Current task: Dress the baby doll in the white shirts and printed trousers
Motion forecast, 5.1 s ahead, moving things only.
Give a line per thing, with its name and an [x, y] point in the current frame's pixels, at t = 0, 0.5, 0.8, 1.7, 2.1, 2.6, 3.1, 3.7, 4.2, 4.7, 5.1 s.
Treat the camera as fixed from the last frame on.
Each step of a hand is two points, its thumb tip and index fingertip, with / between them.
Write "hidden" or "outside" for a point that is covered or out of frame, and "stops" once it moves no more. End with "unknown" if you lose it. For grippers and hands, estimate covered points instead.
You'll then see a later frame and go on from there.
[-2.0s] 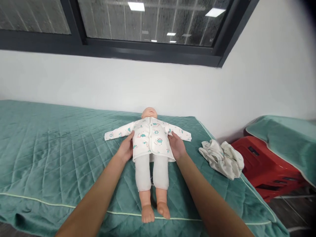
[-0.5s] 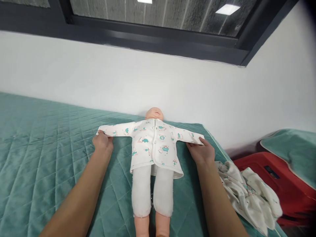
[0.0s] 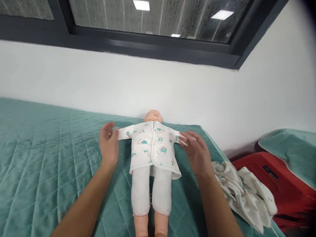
white printed baby shirt: [153, 144] [154, 139] [154, 135] [153, 141] stops
printed baby trousers: [245, 194] [245, 194] [245, 194] [245, 194] [239, 200] hidden hidden hidden hidden hidden hidden
left hand: [119, 129]/[112, 124] [152, 169]/[156, 156] [150, 151]/[149, 151] [104, 170]/[101, 163] [125, 219]/[129, 206] unknown
right hand: [187, 140]/[188, 134] [159, 165]/[157, 159] [164, 151]/[166, 153] [205, 188]/[205, 176] [234, 196]/[231, 192] unknown

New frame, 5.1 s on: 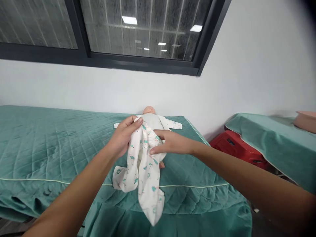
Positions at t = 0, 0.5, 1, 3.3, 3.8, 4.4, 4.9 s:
printed baby trousers: [144, 163] [146, 151] [154, 161] [155, 169] [154, 161] [157, 145] [156, 138]
left hand: [143, 119]/[138, 127] [151, 125]/[153, 123] [157, 143]/[161, 140] [161, 158]/[161, 156] [163, 143]/[164, 144] [164, 128]/[164, 129] [161, 121]/[162, 123]
right hand: [151, 150]/[154, 146] [154, 129]/[152, 129] [167, 113]/[153, 122] [164, 161]/[161, 157] [170, 150]/[166, 147] [166, 133]/[165, 133] [164, 126]/[165, 130]

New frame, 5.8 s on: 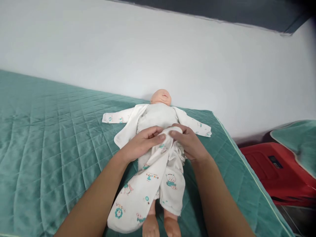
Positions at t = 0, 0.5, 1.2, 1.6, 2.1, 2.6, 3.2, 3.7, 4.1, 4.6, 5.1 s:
printed baby trousers: [156, 174] [155, 174] [153, 179] [154, 176] [152, 182] [161, 191] [160, 216] [149, 214] [151, 221] [150, 217] [146, 204]
left hand: [167, 137]/[167, 141] [158, 130]/[155, 134] [160, 134]/[160, 142] [164, 138]/[164, 145] [159, 136]/[161, 145] [157, 154]/[164, 154] [139, 225]/[139, 195] unknown
right hand: [169, 131]/[171, 135] [164, 141]/[167, 138] [160, 146]/[156, 141] [164, 140]/[157, 139] [160, 167]/[149, 155] [159, 158]/[153, 153] [153, 175]/[147, 177] [146, 188]/[152, 181] [147, 188]/[152, 182] [146, 189]/[148, 183] [147, 202]/[146, 183]

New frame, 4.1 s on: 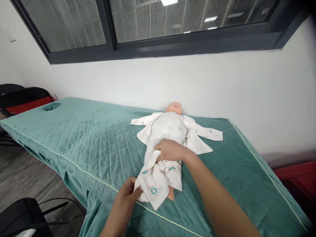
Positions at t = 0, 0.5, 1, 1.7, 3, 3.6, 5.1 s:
printed baby trousers: [158, 178] [157, 175] [155, 168] [161, 162] [162, 155] [162, 150] [164, 151]
left hand: [146, 183]/[142, 187] [145, 171]/[142, 171] [142, 150]/[140, 151] [145, 138]/[150, 134] [169, 132]/[167, 133] [168, 128]/[166, 133] [155, 119]/[151, 124]
right hand: [157, 160]/[161, 158] [155, 158]/[157, 156] [155, 160]/[156, 156] [160, 147]/[161, 146] [172, 129]/[173, 131] [168, 136]/[171, 138] [184, 126]/[187, 129]

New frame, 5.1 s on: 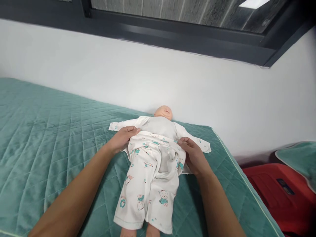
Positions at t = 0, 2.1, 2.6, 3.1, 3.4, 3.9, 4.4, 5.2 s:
printed baby trousers: [152, 176] [152, 180] [151, 181] [155, 179] [158, 180] [152, 177] stops
left hand: [142, 129]/[136, 135] [140, 145]/[141, 142] [137, 145]/[139, 144] [144, 145]/[147, 141] [145, 145]/[150, 141] [149, 143]/[153, 139] [149, 144]/[151, 140] [140, 134]/[142, 132]
right hand: [179, 141]/[180, 143] [174, 149]/[179, 152] [175, 150]/[177, 147] [175, 147]/[178, 145] [177, 147]/[179, 144] [178, 147]/[175, 142] [175, 148]/[174, 145] [176, 147]/[177, 143]

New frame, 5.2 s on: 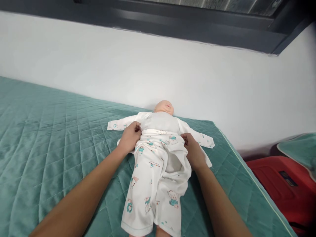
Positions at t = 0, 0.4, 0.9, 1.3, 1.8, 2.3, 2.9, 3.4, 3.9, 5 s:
printed baby trousers: [157, 178] [157, 177] [156, 179] [158, 169] [156, 174] stops
left hand: [141, 132]/[142, 129] [154, 137]/[153, 132] [154, 127]/[149, 128] [156, 119]/[151, 121] [148, 125]/[146, 127] [142, 138]/[147, 132] [143, 137]/[145, 133] [141, 132]/[144, 131] [152, 129]/[153, 131] [152, 127]/[154, 130]
right hand: [179, 143]/[180, 139] [177, 137]/[178, 135] [169, 135]/[175, 139] [174, 122]/[176, 127] [178, 136]/[179, 137] [179, 144]/[179, 144] [178, 145]/[177, 143] [179, 143]/[180, 142] [177, 140]/[173, 139] [172, 139]/[167, 135]

